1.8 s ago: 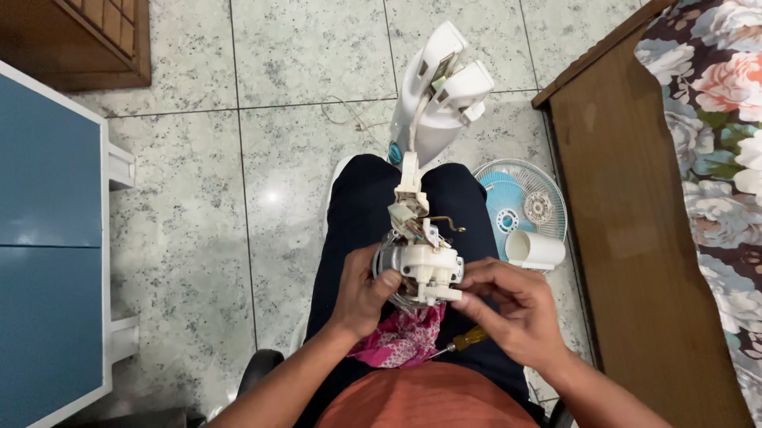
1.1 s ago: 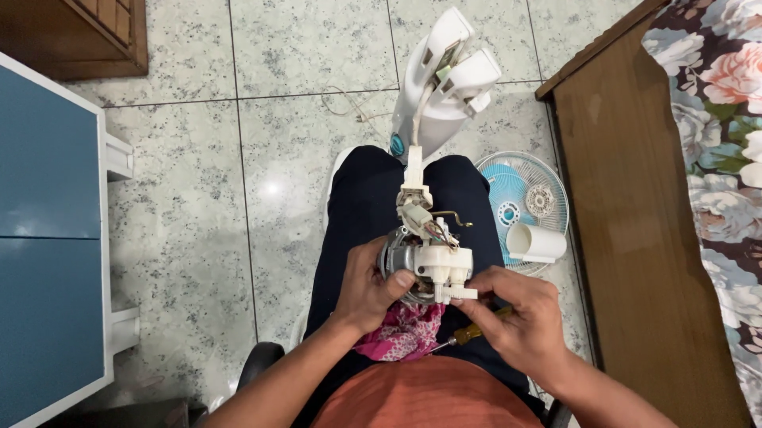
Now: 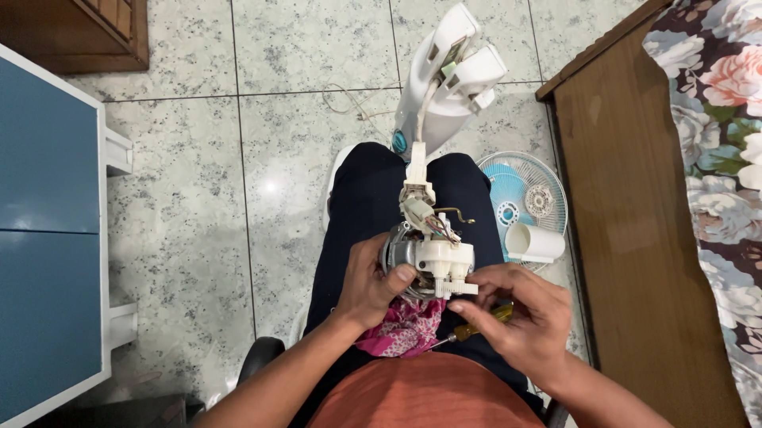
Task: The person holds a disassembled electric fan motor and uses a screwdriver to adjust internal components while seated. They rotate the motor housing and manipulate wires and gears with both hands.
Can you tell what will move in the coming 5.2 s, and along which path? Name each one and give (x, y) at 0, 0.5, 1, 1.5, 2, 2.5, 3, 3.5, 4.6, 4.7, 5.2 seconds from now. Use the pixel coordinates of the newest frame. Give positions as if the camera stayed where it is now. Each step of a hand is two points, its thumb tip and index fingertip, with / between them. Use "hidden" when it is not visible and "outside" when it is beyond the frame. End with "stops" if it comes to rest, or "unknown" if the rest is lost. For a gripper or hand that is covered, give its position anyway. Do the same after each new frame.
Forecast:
fan motor with white gearbox: (426, 259) (427, 260) (410, 251) (405, 245) (402, 245) (389, 249) stops
long thin motor screw: hidden hidden (492, 291) (425, 318) (411, 315) hidden hidden hidden hidden hidden hidden
left hand: (408, 277)/(412, 268) (403, 276)/(415, 272) (363, 252)/(418, 246) (344, 251)/(406, 232) (342, 261)/(401, 235) (332, 247)/(384, 226) stops
right hand: (457, 303)/(473, 276) (466, 295)/(484, 288) (506, 294)/(508, 277) (445, 323)/(457, 315) (403, 325)/(420, 304) (421, 235)/(422, 226) (424, 236)/(426, 226) (424, 232)/(426, 224) (429, 221)/(415, 219) (427, 244)/(427, 223) (422, 229)/(416, 225)

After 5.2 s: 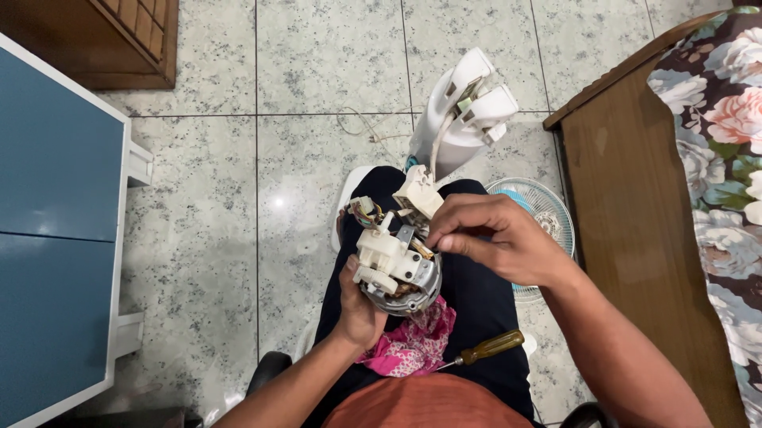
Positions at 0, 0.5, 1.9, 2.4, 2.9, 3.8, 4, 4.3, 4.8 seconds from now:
fan motor with white gearbox: (400, 264) (400, 263) (398, 264) (396, 262) (396, 261) (394, 261) (401, 265) (408, 258) (413, 254)
long thin motor screw: hidden hidden hidden hidden hidden hidden (442, 221) (412, 342) (402, 326)
left hand: (347, 259)/(398, 241) (348, 259)/(398, 240) (345, 258)/(397, 241) (341, 258)/(392, 239) (339, 258)/(391, 239) (340, 259)/(391, 241) (349, 262)/(399, 244) (346, 263)/(401, 240) (355, 267)/(414, 257)
right hand: (437, 248)/(431, 245) (438, 258)/(437, 243) (435, 252)/(436, 244) (437, 255)/(428, 236) (433, 245)/(425, 239) (427, 245)/(425, 242) (449, 222)/(446, 219) (412, 352)/(416, 334) (401, 338)/(402, 318)

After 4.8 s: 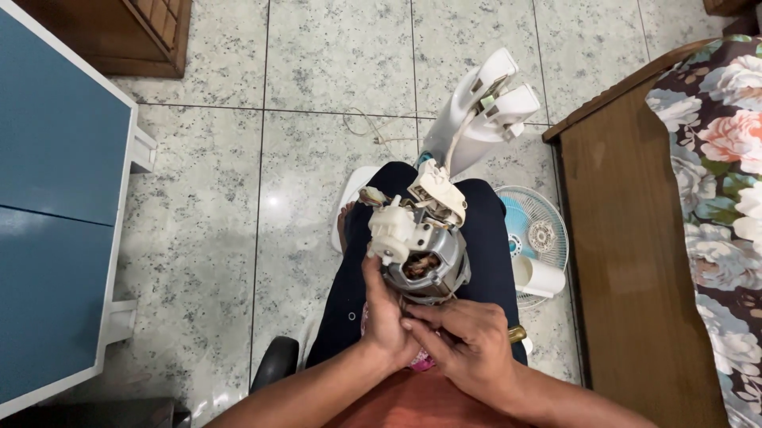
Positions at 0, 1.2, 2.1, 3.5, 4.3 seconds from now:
fan motor with white gearbox: (421, 247) (476, 250) (480, 251) (469, 277) (470, 273)
left hand: (365, 257)/(421, 251) (360, 259)/(355, 293) (428, 348)/(436, 321) (459, 326)/(433, 235) (459, 319)/(429, 237)
right hand: (409, 326)/(411, 306) (469, 290)/(484, 208) (501, 280)/(487, 209) (469, 318)/(471, 233) (480, 312)/(488, 230)

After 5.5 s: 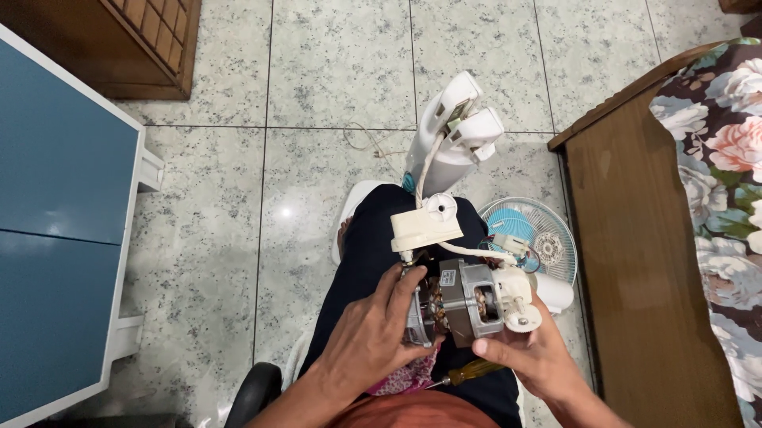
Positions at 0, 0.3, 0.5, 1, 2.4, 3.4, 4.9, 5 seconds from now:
fan motor with white gearbox: (460, 301) (461, 301) (461, 302) (450, 308) (453, 305) (441, 320) (437, 325) (439, 325)
left hand: (442, 346)/(415, 264) (436, 350)/(419, 265) (431, 348)/(418, 264) (425, 351)/(419, 269) (428, 344)/(425, 271) (438, 355)/(418, 269) (430, 361)/(418, 281) (428, 361)/(423, 284)
right hand: (480, 346)/(490, 280) (479, 339)/(485, 285) (489, 341)/(502, 297) (469, 347)/(474, 299) (470, 346)/(473, 304) (469, 374)/(481, 310) (434, 272)/(421, 267) (456, 270)/(441, 263)

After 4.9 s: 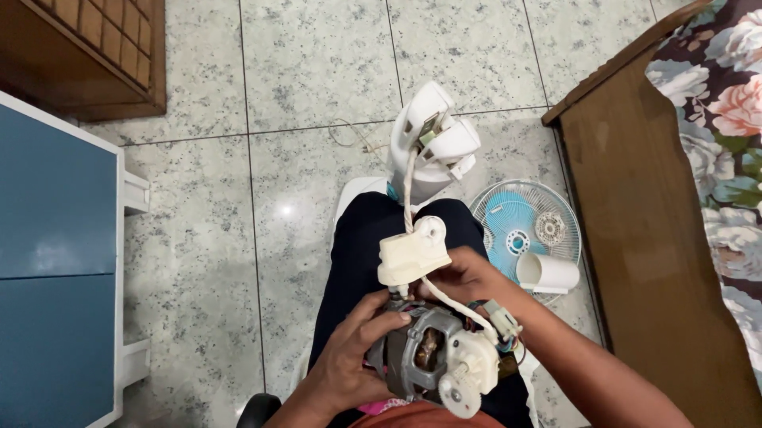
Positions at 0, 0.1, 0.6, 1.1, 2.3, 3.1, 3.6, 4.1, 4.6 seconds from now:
fan motor with white gearbox: (429, 350) (431, 350) (432, 341) (431, 329) (440, 332) (446, 334) (441, 344) (436, 339) (449, 327)
left hand: (424, 390)/(403, 312) (423, 389)/(409, 313) (415, 375)/(416, 311) (413, 357)/(418, 309) (439, 383)/(422, 299) (440, 386)/(419, 291) (434, 398)/(418, 294) (433, 393)/(423, 284) (443, 383)/(423, 280)
right hand: (423, 290)/(409, 286) (446, 286)/(429, 280) (477, 272)/(450, 274) (478, 283)/(455, 266) (538, 293)/(474, 266) (483, 381)/(485, 285) (492, 389)/(474, 317) (514, 364)/(467, 324) (495, 387)/(475, 276)

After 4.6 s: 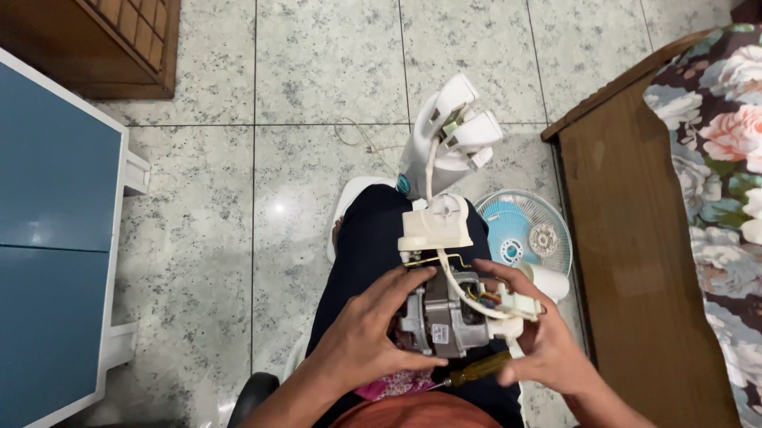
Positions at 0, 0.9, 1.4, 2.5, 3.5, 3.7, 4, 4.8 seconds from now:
fan motor with white gearbox: (450, 314) (447, 303) (446, 301) (446, 308) (445, 315) (454, 322) (459, 327) (450, 317)
left hand: (441, 369)/(428, 267) (435, 359)/(401, 270) (429, 358)/(398, 269) (430, 361)/(403, 277) (427, 368)/(405, 288) (432, 376)/(411, 292) (437, 381)/(417, 297) (415, 325)/(425, 298)
right hand: (494, 372)/(477, 268) (459, 347)/(466, 269) (462, 349)/(472, 271) (458, 340)/(464, 282) (488, 359)/(476, 335) (483, 348)/(490, 295) (482, 363)/(486, 261) (462, 342)/(487, 259)

